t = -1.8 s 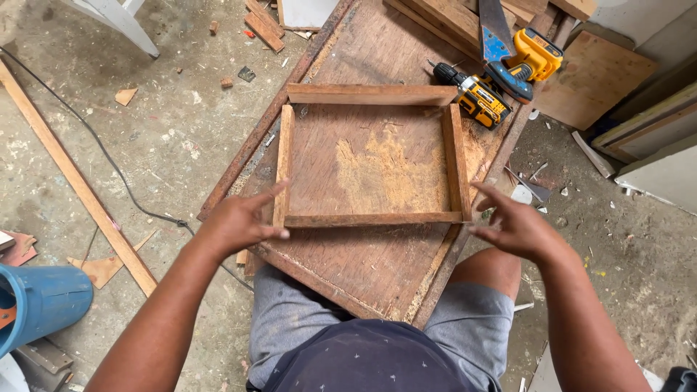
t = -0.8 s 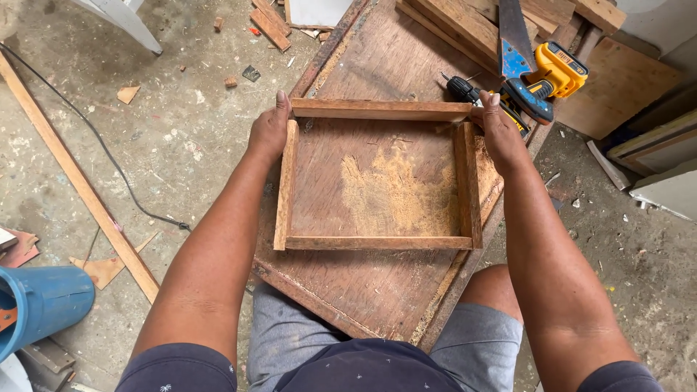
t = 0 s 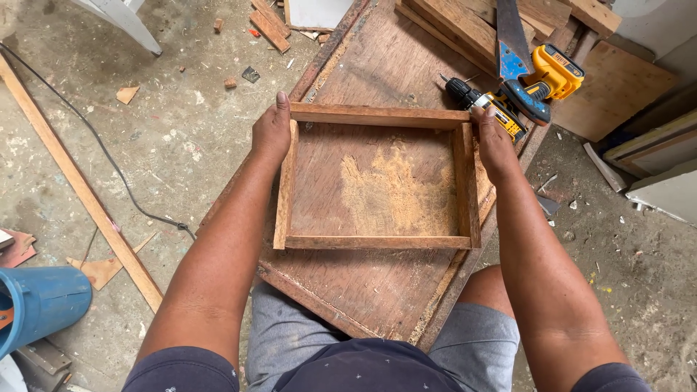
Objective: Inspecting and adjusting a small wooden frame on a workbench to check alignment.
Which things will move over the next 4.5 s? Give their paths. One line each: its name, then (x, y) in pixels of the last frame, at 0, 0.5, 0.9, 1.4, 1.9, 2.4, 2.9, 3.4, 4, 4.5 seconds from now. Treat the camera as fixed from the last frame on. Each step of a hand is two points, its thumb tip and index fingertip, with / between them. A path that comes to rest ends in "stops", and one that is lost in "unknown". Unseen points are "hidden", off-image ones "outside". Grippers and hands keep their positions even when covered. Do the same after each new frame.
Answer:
short dark wooden slat: (466, 184) (466, 186) (464, 144) (464, 144) (464, 144) (464, 144) (464, 144) (466, 182) stops
left hand: (284, 91)/(296, 118) (293, 99)/(294, 98) (286, 102)/(288, 111) (305, 149)/(287, 119) (303, 149)/(288, 119) (303, 150)/(287, 116) (299, 146)/(285, 115) (301, 113)/(284, 106) (297, 115)/(284, 112) (301, 115)/(292, 116)
right hand: (492, 106)/(476, 106) (458, 123)/(468, 97) (401, 121)/(394, 99) (398, 121)/(388, 104) (393, 124)/(384, 110) (394, 123)/(384, 110) (395, 123)/(383, 111) (466, 149)/(482, 127) (488, 182)/(496, 163) (475, 238)/(490, 215)

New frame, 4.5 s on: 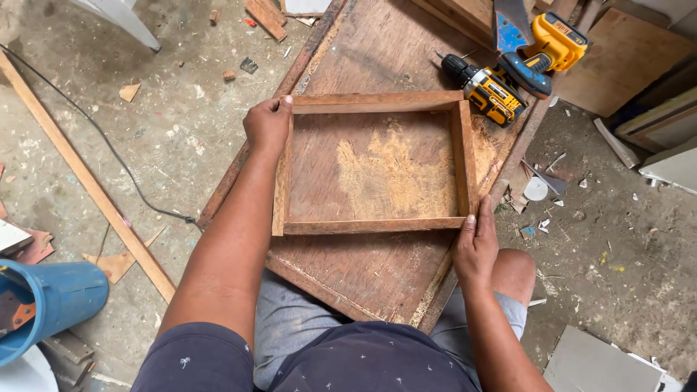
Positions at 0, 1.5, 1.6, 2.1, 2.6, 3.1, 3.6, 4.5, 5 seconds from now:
short dark wooden slat: (464, 160) (466, 163) (470, 163) (467, 161) (469, 165) (470, 167) (472, 163) (481, 158) (480, 155)
long wooden frame slat: (375, 225) (373, 226) (374, 226) (373, 225) (377, 226) (376, 228) (375, 227) (402, 225) (399, 224)
left hand: (294, 102)/(286, 103) (291, 104)/(286, 105) (289, 103)/(284, 104) (292, 104)/(287, 105) (287, 105)/(283, 103) (289, 110)/(283, 104) (293, 107)/(287, 110) (440, 114)/(471, 85) (439, 108)/(457, 88)
right hand: (474, 218)/(488, 194) (474, 218)/(484, 196) (476, 218)/(484, 196) (473, 217)/(481, 194) (462, 237)/(496, 206) (474, 236)/(462, 213) (476, 234)/(466, 216) (482, 228)/(472, 216) (484, 223)/(470, 218)

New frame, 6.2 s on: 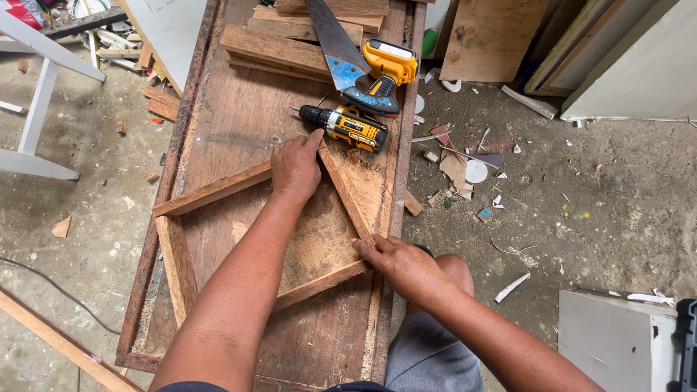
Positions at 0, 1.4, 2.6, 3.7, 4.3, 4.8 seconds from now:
long wooden frame slat: (237, 182) (191, 230) stops
short dark wooden slat: (346, 197) (294, 263) stops
long wooden frame slat: (300, 293) (252, 336) stops
left hand: (311, 160)/(320, 133) (199, 380)/(162, 352) (206, 351)/(192, 347) (204, 350)/(186, 346) (203, 348)/(186, 355) (204, 348)/(186, 355)
right hand: (380, 257)/(356, 242) (379, 317)/(376, 264) (359, 312)/(365, 259) (364, 310)/(369, 254) (368, 301)/(375, 253) (368, 298)/(376, 251)

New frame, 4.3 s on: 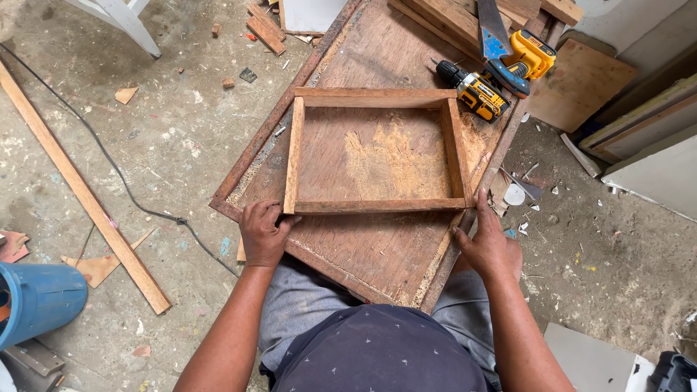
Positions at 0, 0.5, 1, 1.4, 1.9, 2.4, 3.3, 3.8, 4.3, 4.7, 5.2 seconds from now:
left hand: (299, 217)/(281, 217) (300, 217)/(282, 217) (300, 216)/(282, 217) (299, 216)/(282, 217) (301, 217)/(281, 216) (303, 228)/(305, 178) (313, 221)/(302, 207) stops
right hand: (455, 228)/(480, 190) (454, 227)/(477, 190) (454, 233)/(481, 189) (455, 232)/(484, 190) (454, 232)/(482, 188) (459, 223)/(457, 181) (462, 209)/(460, 204) stops

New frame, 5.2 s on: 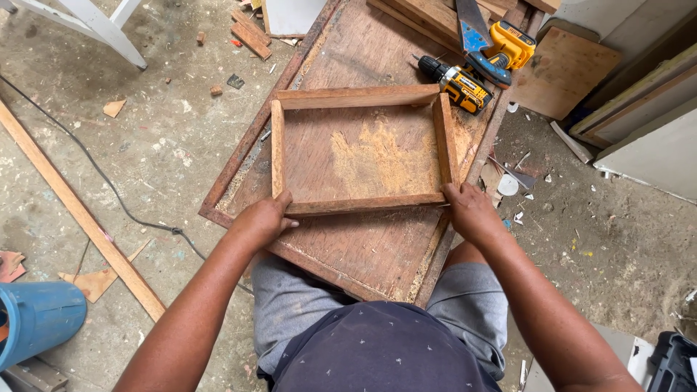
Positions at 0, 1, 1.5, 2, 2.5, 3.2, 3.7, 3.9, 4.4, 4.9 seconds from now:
short dark wooden slat: (446, 144) (445, 144) (447, 145) (446, 145) (447, 144) (447, 144) (447, 146) (439, 126) stops
left hand: (299, 226)/(288, 209) (285, 222)/(285, 209) (284, 221)/(285, 210) (284, 220)/(285, 209) (282, 221)/(285, 210) (285, 221)/(285, 209) (288, 229)/(293, 176) (289, 231)/(277, 170) (311, 200)/(255, 164) (311, 186)/(277, 151)
right hand: (451, 204)/(449, 196) (450, 208)/(447, 193) (449, 208)/(447, 194) (450, 208)/(445, 192) (450, 208)/(446, 194) (450, 209)/(446, 194) (457, 216)/(444, 179) (472, 216)/(462, 173) (423, 156)/(421, 132) (367, 106)/(361, 74)

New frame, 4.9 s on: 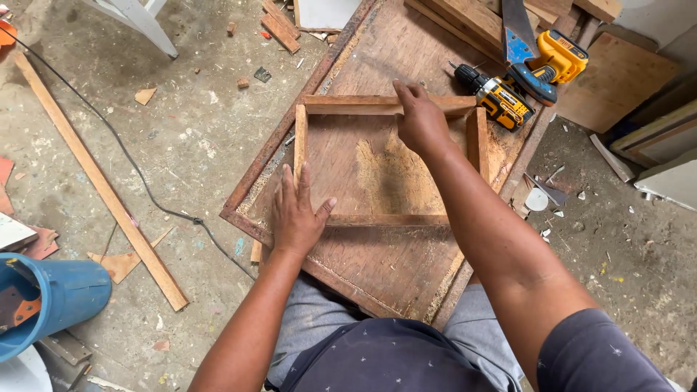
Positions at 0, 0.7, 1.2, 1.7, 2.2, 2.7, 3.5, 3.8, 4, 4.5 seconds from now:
short dark wooden slat: (478, 150) (478, 150) (478, 150) (478, 150) (478, 150) (478, 150) (478, 170) stops
right hand: (398, 117)/(395, 84) (398, 106)/(393, 97) (397, 111)/(392, 102) (396, 113)/(392, 105) (393, 116)/(384, 105) (399, 123)/(396, 95) (464, 115)/(456, 102) (461, 119)/(457, 107) stops

